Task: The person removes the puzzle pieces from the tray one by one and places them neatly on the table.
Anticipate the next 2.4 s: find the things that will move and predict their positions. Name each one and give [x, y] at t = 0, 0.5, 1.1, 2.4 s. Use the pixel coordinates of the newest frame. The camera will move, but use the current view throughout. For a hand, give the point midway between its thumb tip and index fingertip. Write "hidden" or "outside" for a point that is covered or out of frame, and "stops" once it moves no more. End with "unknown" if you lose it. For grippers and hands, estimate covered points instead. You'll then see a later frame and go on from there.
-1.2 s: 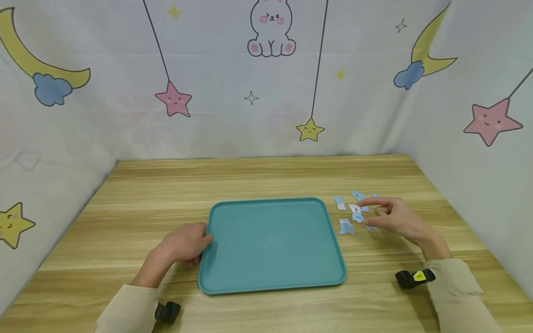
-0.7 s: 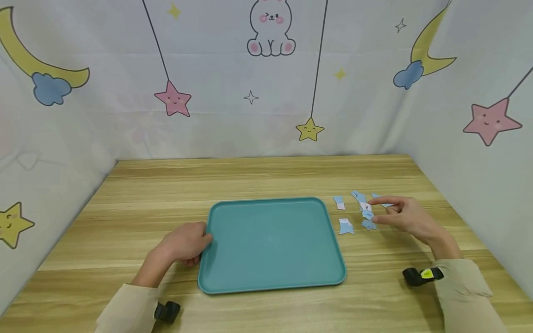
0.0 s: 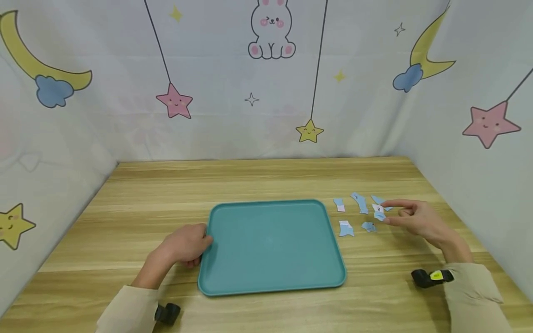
right hand: [376, 212] [382, 212] [386, 213] unknown

